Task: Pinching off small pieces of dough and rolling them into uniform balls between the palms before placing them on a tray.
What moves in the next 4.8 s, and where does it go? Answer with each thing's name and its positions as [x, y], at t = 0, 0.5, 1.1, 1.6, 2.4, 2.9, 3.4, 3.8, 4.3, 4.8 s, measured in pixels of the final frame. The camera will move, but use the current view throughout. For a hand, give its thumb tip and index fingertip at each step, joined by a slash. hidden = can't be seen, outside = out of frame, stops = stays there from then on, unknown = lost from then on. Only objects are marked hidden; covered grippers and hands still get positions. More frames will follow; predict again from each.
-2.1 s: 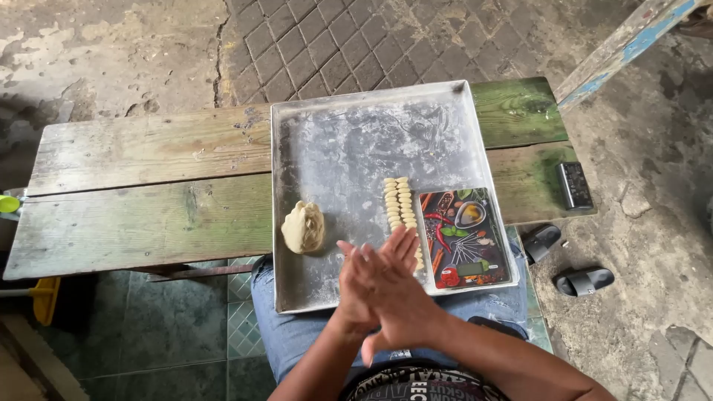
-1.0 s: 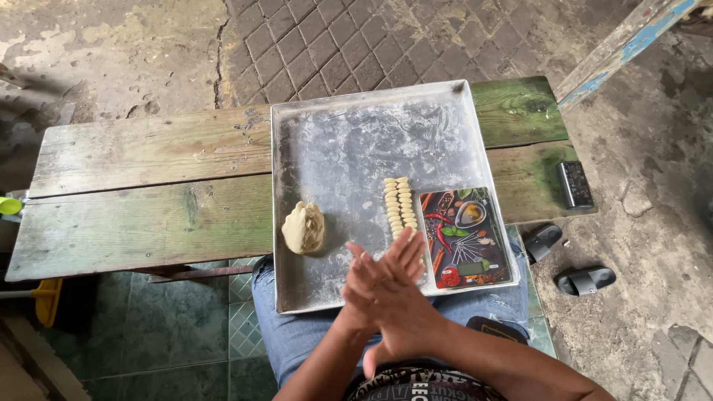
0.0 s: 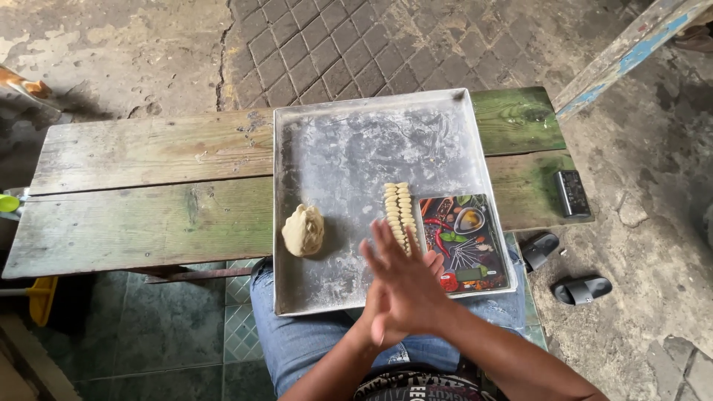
left hand: [371, 337]/[357, 245] [369, 330]/[362, 241] [353, 251]/[409, 234] [353, 340]/[345, 241] [340, 250]/[401, 231] [333, 238]/[395, 220] [328, 248]/[375, 205] [374, 296]/[357, 206] [409, 334]/[369, 233] [325, 231]/[387, 203]
right hand: [379, 327]/[369, 240] [374, 351]/[357, 263] [361, 351]/[339, 251] [363, 342]/[349, 250] [368, 351]/[355, 265] [371, 336]/[362, 249] [372, 343]/[365, 238] [420, 329]/[373, 208] [437, 290]/[404, 202] [452, 219]/[414, 173]

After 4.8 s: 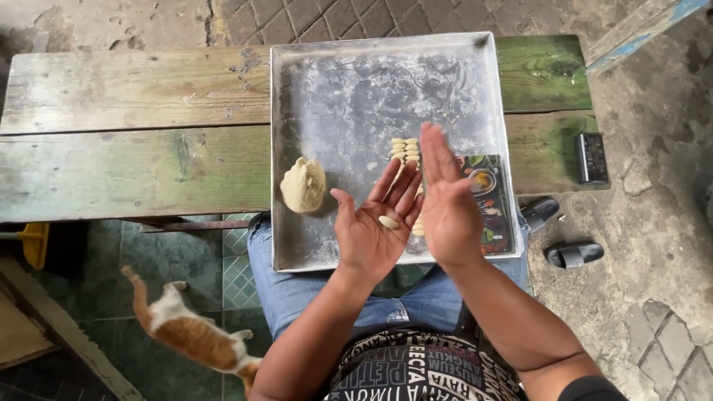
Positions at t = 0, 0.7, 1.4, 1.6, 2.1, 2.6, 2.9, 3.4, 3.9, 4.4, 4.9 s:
large lump of dough: [303, 186] [303, 186] [303, 186] [303, 186] [303, 186] [314, 177] [314, 179] [317, 176] stops
small oval dough piece: [389, 222] [385, 221] [401, 217] [404, 217] stops
small pinch of dough: hidden hidden hidden hidden hidden hidden hidden hidden hidden [346, 211] [399, 211]
left hand: [328, 189]/[397, 161] [320, 194]/[383, 160] [390, 217]/[384, 203] [401, 225]/[398, 214] [397, 227]/[400, 222] [338, 192]/[309, 154] [327, 182]/[314, 166] [322, 185]/[317, 175] [323, 183]/[318, 175] [315, 176]/[314, 170] [317, 178]/[314, 170]
right hand: [474, 183]/[433, 128] [382, 230]/[384, 217] [400, 224]/[406, 220] [406, 217]/[410, 217] [405, 217]/[410, 216] [403, 219]/[408, 207] [394, 215]/[399, 201] [326, 181]/[325, 168] [328, 177]/[326, 179] [352, 205]/[350, 203] [398, 211]/[396, 204]

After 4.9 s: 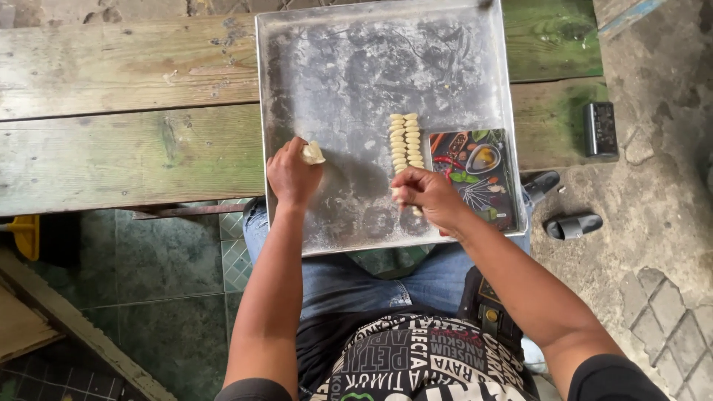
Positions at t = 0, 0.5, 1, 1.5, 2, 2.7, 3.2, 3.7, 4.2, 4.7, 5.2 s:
large lump of dough: [310, 155] [309, 157] [310, 165] [309, 168] [299, 169] stops
small pinch of dough: [397, 194] [474, 173] [488, 182] [486, 183] [445, 188] [400, 212] [400, 213] [404, 227] [404, 222] [404, 218] [404, 226]
left hand: [310, 159]/[306, 152] [313, 163]/[303, 141] [310, 146]/[310, 148] [304, 146]/[307, 148] [334, 164]/[326, 143] [402, 216]/[403, 211] [403, 216]/[404, 212] [406, 220]/[408, 207] [401, 219]/[410, 216] [411, 225]/[408, 208] [409, 220]/[408, 193]
right hand: [396, 194]/[394, 186] [468, 171]/[471, 165] [490, 173]/[497, 164] [480, 188]/[482, 175] [448, 191]/[443, 183] [402, 210]/[406, 203] [400, 207]/[397, 213] [401, 211]/[395, 219] [394, 220]/[386, 227] [399, 212]/[396, 224] [405, 215]/[404, 221]

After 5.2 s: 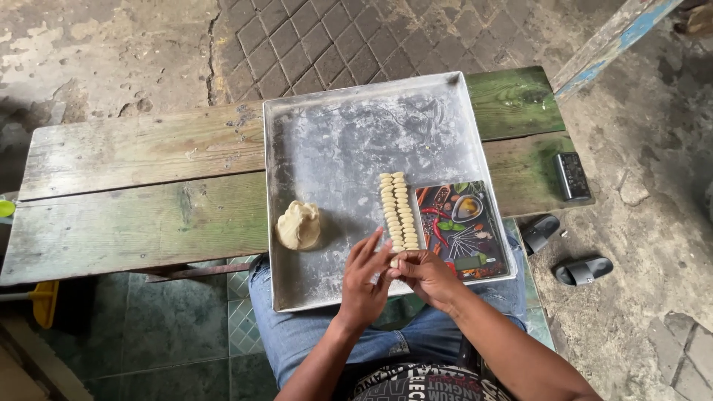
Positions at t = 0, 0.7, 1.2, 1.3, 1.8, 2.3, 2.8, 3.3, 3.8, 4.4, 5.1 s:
left hand: [397, 265]/[393, 240] [399, 267]/[398, 256] [402, 266]/[394, 267] [396, 262]/[391, 269] [406, 269]/[396, 267] [404, 267]/[399, 260] [401, 270]/[405, 254] [399, 267]/[400, 255] [401, 266]/[399, 246] [360, 246]/[373, 230] [336, 235]/[387, 213]
right hand: [395, 261]/[395, 267] [388, 259]/[389, 270] [384, 260]/[383, 259] [388, 264]/[385, 265] [398, 258]/[392, 274] [396, 261]/[395, 250] [402, 269]/[382, 265] [395, 263]/[387, 263] [404, 269]/[390, 267] [375, 284]/[370, 244] [346, 378]/[318, 288]

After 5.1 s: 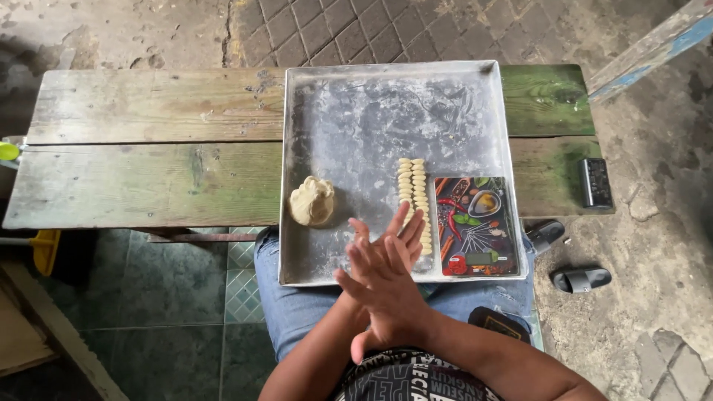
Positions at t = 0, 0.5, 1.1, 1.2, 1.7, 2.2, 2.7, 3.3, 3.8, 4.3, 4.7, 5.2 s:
left hand: [354, 220]/[407, 202] [344, 218]/[408, 202] [374, 237]/[442, 231] [369, 234]/[433, 222] [377, 236]/[435, 223] [363, 235]/[424, 216] [358, 234]/[419, 215] [345, 230]/[413, 217] [325, 226]/[391, 207] [323, 231]/[383, 210] [314, 231]/[381, 210] [343, 244]/[389, 217]
right hand: [356, 364]/[336, 272] [368, 350]/[346, 262] [385, 293]/[385, 207] [372, 282]/[363, 217] [364, 372]/[336, 261] [359, 386]/[331, 287] [364, 389]/[341, 292] [387, 327]/[380, 238] [355, 328]/[348, 243] [345, 311]/[337, 223] [349, 325]/[338, 238] [358, 325]/[343, 239]

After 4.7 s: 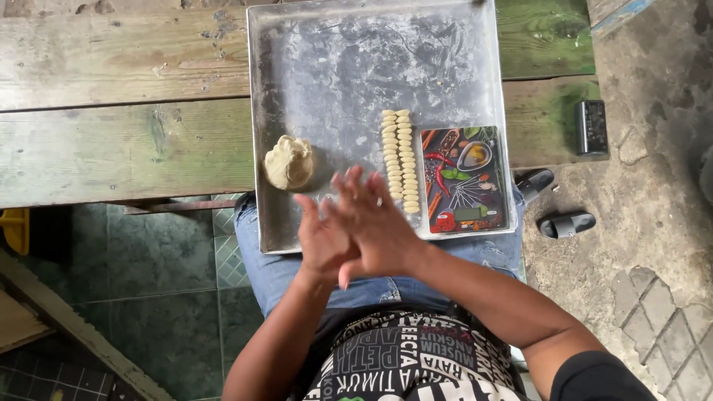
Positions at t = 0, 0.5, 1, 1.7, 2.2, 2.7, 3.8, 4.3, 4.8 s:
left hand: [291, 193]/[363, 167] [323, 207]/[373, 173] [317, 179]/[386, 164] [317, 200]/[375, 170] [332, 205]/[391, 180] [333, 207]/[392, 176] [321, 197]/[387, 173] [335, 194]/[406, 173] [336, 184]/[417, 168]
right hand: [335, 289]/[317, 201] [343, 291]/[322, 201] [338, 276]/[329, 183] [328, 345]/[300, 238] [335, 359]/[299, 262] [337, 352]/[304, 257] [368, 304]/[350, 204] [376, 292]/[366, 194] [371, 280]/[363, 183]

